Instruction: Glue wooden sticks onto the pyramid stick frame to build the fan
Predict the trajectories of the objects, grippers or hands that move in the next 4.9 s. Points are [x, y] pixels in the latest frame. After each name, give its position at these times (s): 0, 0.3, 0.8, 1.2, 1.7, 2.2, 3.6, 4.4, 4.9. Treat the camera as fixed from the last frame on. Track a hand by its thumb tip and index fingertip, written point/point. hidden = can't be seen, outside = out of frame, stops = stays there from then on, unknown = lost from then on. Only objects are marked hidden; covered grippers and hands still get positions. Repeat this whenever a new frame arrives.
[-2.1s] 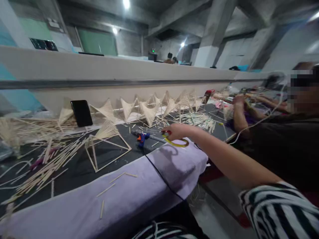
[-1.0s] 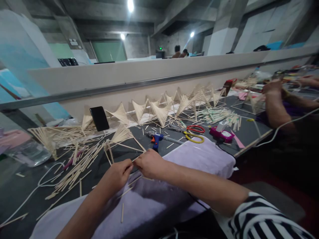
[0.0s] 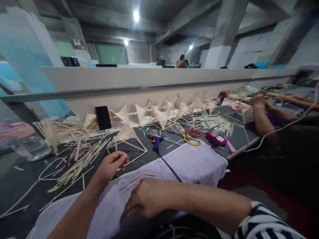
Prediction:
blue hot glue gun: [157, 140] [157, 140] [157, 139] [156, 139] [159, 137] [156, 159] [157, 171] [157, 172] [155, 174]
long wooden stick: [120, 159] [125, 162] [124, 160] [124, 163] [123, 162] [119, 157] [113, 158] stops
left hand: [127, 158]/[128, 161] [119, 153]/[120, 153] [125, 156]/[126, 157] [125, 157]/[126, 159] [122, 156]/[124, 157] [117, 153]/[119, 152] [112, 152]/[114, 152] stops
right hand: [137, 206]/[130, 206] [130, 180]/[129, 175] [153, 146]/[154, 151] [154, 144]/[158, 145] [161, 145]/[157, 145] [155, 175]/[151, 169] [146, 184]/[148, 181] [146, 185]/[148, 186] [146, 187]/[148, 190]

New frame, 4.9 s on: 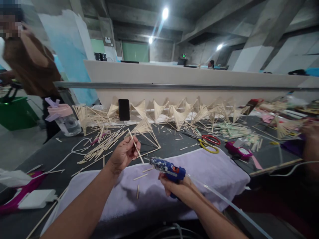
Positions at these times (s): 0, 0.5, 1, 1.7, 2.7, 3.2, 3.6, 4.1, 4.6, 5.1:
blue hot glue gun: [169, 169] [170, 170] [169, 171] [170, 173] [169, 173] [169, 173] [175, 161] stops
long wooden stick: [136, 146] [136, 145] [136, 145] [135, 145] [136, 145] [135, 145] [141, 160] [143, 165] stops
left hand: [135, 140]/[136, 141] [134, 140]/[136, 141] [134, 140]/[136, 141] [134, 140]/[137, 141] [135, 140]/[137, 141] [135, 141]/[136, 141] [143, 151]/[144, 156] [146, 157]/[147, 164] stops
right hand: [161, 178]/[162, 182] [161, 178]/[163, 181] [160, 177]/[165, 185] [160, 180]/[165, 182] [159, 180]/[164, 183] [162, 180]/[166, 183] [164, 165]/[167, 164] [163, 166]/[168, 167] stops

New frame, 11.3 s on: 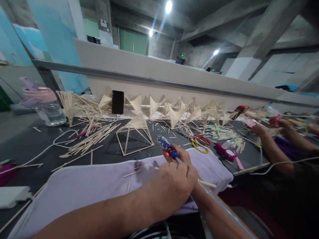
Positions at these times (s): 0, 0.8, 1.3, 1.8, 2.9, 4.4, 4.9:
blue hot glue gun: hidden hidden [177, 143] [177, 151] [175, 152] [174, 134] [174, 135]
long wooden stick: [202, 182] [196, 168] [152, 150] [145, 157] [145, 158] [121, 113] [129, 114]
left hand: [186, 180]/[191, 175] [177, 172]/[190, 164] [158, 148]/[158, 150] [153, 149]/[153, 151] [153, 149]/[153, 152] [123, 113]/[124, 114] [132, 117]/[132, 117]

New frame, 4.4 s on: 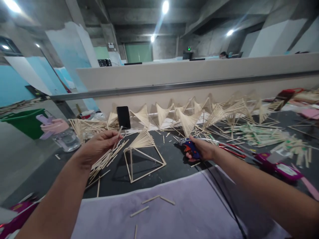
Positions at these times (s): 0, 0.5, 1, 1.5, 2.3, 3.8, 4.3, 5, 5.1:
long wooden stick: [117, 138] [129, 136] [146, 141] [141, 143] [138, 147] [143, 146] [145, 147] stops
left hand: [119, 138]/[121, 138] [132, 139]/[133, 138] [138, 144]/[138, 145] [139, 143]/[140, 144] [124, 146]/[124, 147] [135, 148]/[135, 148] stops
right hand: [190, 137]/[186, 150] [187, 146]/[193, 151] [156, 139]/[154, 141] [147, 143]/[146, 145] [152, 146]/[154, 149] [153, 145]/[154, 148] [158, 140]/[155, 139] [155, 148]/[156, 148] [155, 148]/[156, 148]

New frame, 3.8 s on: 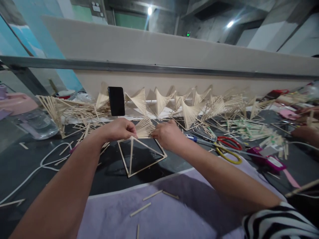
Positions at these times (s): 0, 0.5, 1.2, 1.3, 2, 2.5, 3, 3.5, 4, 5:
left hand: [135, 139]/[134, 138] [135, 139]/[134, 139] [135, 139]/[134, 138] [135, 139]/[134, 138] [135, 139]/[133, 138] [127, 130]/[123, 132] [124, 133]/[123, 136] [128, 133]/[125, 136] [125, 133]/[124, 137] [140, 137]/[138, 138]
right hand: [157, 136]/[157, 139] [162, 131]/[158, 129] [158, 139]/[158, 139] [158, 139]/[158, 139] [158, 140]/[157, 138] [158, 140]/[157, 137] [159, 142]/[158, 140] stops

